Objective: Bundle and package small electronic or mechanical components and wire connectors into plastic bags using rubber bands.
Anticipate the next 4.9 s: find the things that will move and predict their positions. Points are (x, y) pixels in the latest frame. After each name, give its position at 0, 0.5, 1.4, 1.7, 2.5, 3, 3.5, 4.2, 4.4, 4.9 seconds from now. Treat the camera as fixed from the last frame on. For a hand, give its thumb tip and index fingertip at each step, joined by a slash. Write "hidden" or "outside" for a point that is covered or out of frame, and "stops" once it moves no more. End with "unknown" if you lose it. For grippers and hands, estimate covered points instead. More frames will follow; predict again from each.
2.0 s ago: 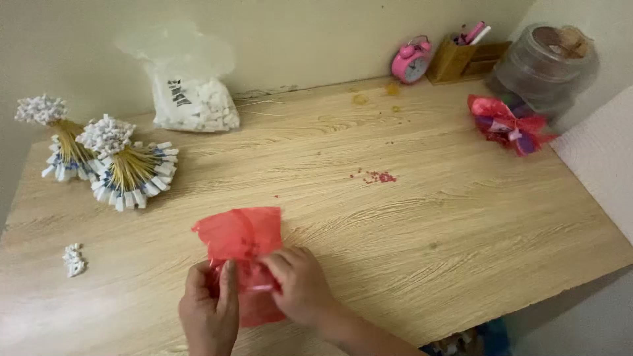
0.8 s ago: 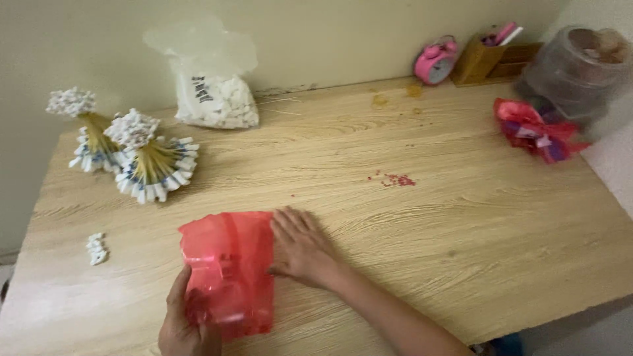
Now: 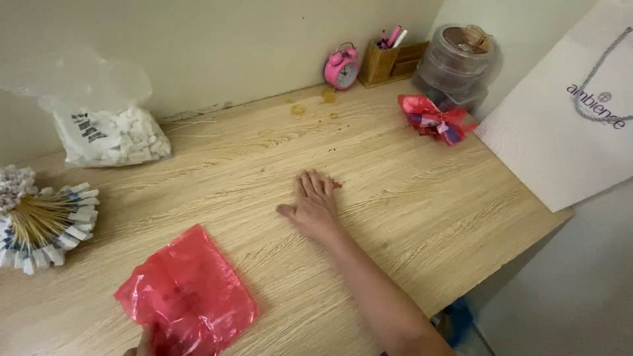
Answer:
flat red plastic bag: (188, 292) (196, 295) (201, 291) (205, 295) hidden hidden hidden (161, 214) stops
red bundle of pink and purple packets: (435, 120) (435, 120) (435, 120) (435, 120) (435, 120) (425, 114) (390, 106) (206, 158) (209, 145) (212, 153)
red plastic bag with blue lettering: hidden hidden hidden hidden hidden hidden hidden (391, 124) (413, 128) (262, 210)
left hand: (205, 332)/(183, 302) outside/(144, 319) (170, 346)/(147, 319) (179, 349)/(168, 327) unknown
right hand: (277, 205)/(299, 174) (313, 235)/(344, 193) (307, 176)/(311, 166) (303, 177)/(305, 170) (386, 163)/(390, 152) (423, 136)/(436, 108) (394, 126)/(399, 116) (381, 131)/(386, 113) (416, 140)/(425, 125) (270, 214)/(268, 194)

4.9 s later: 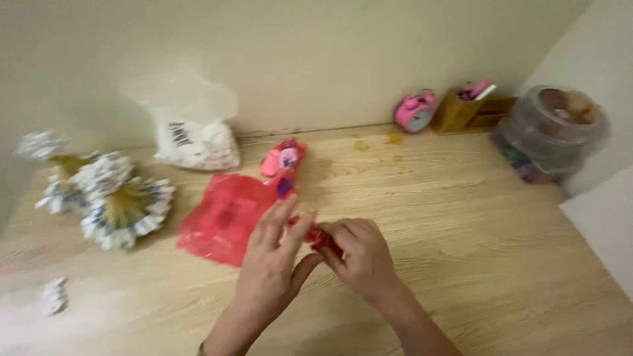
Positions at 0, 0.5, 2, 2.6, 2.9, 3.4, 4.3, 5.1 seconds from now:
red plastic bag with blue lettering: (318, 237) (278, 314) outside outside outside outside outside outside
thin yellow rubber band: hidden (281, 307) outside outside outside outside (282, 344) (303, 317)
left hand: (318, 252)/(304, 210) (269, 317)/(270, 300) outside/(267, 355) outside/(266, 354) outside outside outside/(241, 343) (231, 332)/(243, 337)
right hand: (325, 242)/(327, 222) (303, 294)/(288, 291) (280, 352)/(277, 349) (286, 346)/(277, 345) outside (292, 352)/outside (317, 351)/(305, 343) outside/(268, 318)

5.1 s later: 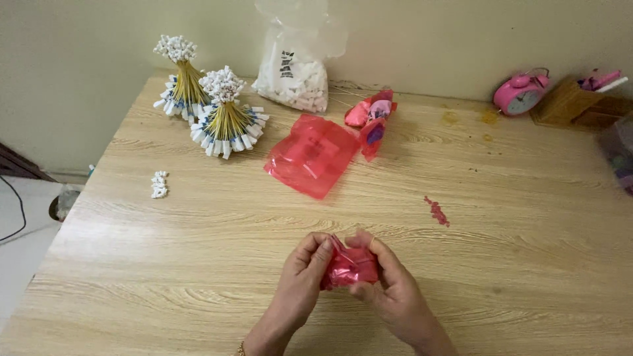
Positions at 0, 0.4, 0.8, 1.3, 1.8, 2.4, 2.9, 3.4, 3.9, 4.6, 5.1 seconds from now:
red plastic bag with blue lettering: (348, 266) (360, 257) (327, 237) (338, 226) (357, 221) (352, 228) (337, 222) (337, 212) (373, 193) (400, 209) (400, 209)
thin yellow rubber band: (386, 244) (392, 239) hidden hidden hidden hidden (518, 222) stops
left hand: (323, 241)/(332, 247) (337, 240)/(334, 227) (311, 229)/(317, 223) (324, 207)/(321, 205) (343, 202)/(343, 201) (318, 199)/(305, 188) (314, 223)/(311, 204) (321, 207)/(313, 193) (359, 185)/(344, 167) outside outside
right hand: (355, 280)/(360, 235) (375, 260)/(374, 241) (434, 245)/(418, 237) (504, 223)/(513, 222) (372, 238)/(379, 199) (373, 218)/(367, 215) (376, 218)/(371, 213) (397, 208)/(385, 202) (411, 190)/(431, 176) (398, 276)/(387, 262) (397, 254)/(382, 268)

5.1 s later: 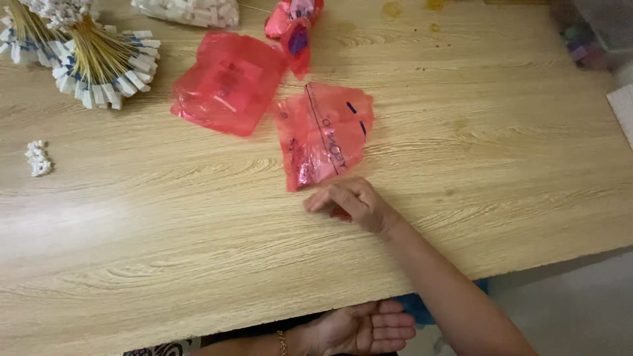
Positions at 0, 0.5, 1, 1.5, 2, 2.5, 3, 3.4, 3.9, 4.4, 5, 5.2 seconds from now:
red plastic bag with blue lettering: (324, 133) (324, 133) (324, 133) (324, 133) (324, 133) (324, 133) (324, 133) (324, 133) (324, 133) (324, 133) (327, 109) (335, 103)
pile of tiny red components: hidden hidden (369, 286) (368, 297) (367, 305) (373, 304) (381, 314) hidden hidden hidden (418, 146) (396, 105)
left hand: (379, 294)/(402, 309) (369, 280)/(402, 300) (369, 280)/(403, 301) (370, 284)/(398, 295) (370, 281)/(399, 298) (379, 286)/(402, 304) (391, 295)/(404, 314) (436, 289)/(447, 306) (413, 211)/(418, 189) (411, 157)/(406, 108) (353, 101)/(342, 98) (348, 92)/(342, 95)
right hand: (332, 188)/(319, 207) (339, 246)/(328, 272) (361, 244)/(345, 272) (364, 286)/(356, 312) (426, 282)/(397, 314) (459, 259)/(419, 278) (403, 308)/(391, 306) (436, 315)/(422, 305) (382, 212)/(358, 196) (398, 164)/(383, 154) (432, 125)/(422, 116) (414, 79)/(399, 68)

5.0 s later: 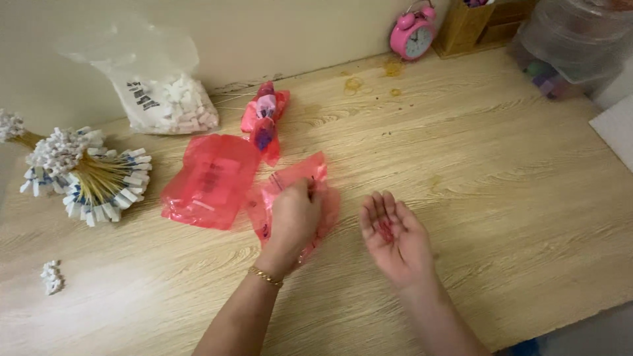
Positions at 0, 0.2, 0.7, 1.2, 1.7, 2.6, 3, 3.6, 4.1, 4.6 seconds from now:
red plastic bag with blue lettering: (295, 203) (296, 202) (286, 197) (268, 211) (267, 218) (239, 194) (273, 179) (298, 160) (301, 163) (294, 164)
pile of tiny red components: (385, 230) (348, 200) (321, 182) hidden hidden hidden hidden hidden hidden hidden
left hand: (320, 190)/(311, 187) (308, 189)/(305, 190) (284, 198)/(290, 194) (254, 205)/(264, 198) (249, 214)/(258, 210) (227, 212)/(233, 210) (257, 189)/(260, 183) (295, 159)/(297, 156) (292, 166)/(293, 160) (283, 170)/(284, 162)
right hand: (400, 203)/(386, 197) (367, 168)/(348, 164) (341, 146)/(317, 144) (309, 146)/(255, 143) (248, 175)/(232, 149) (367, 163)/(364, 157) (412, 107)/(416, 104) (364, 104)/(363, 107) (396, 97)/(399, 96) (395, 106)/(400, 108)

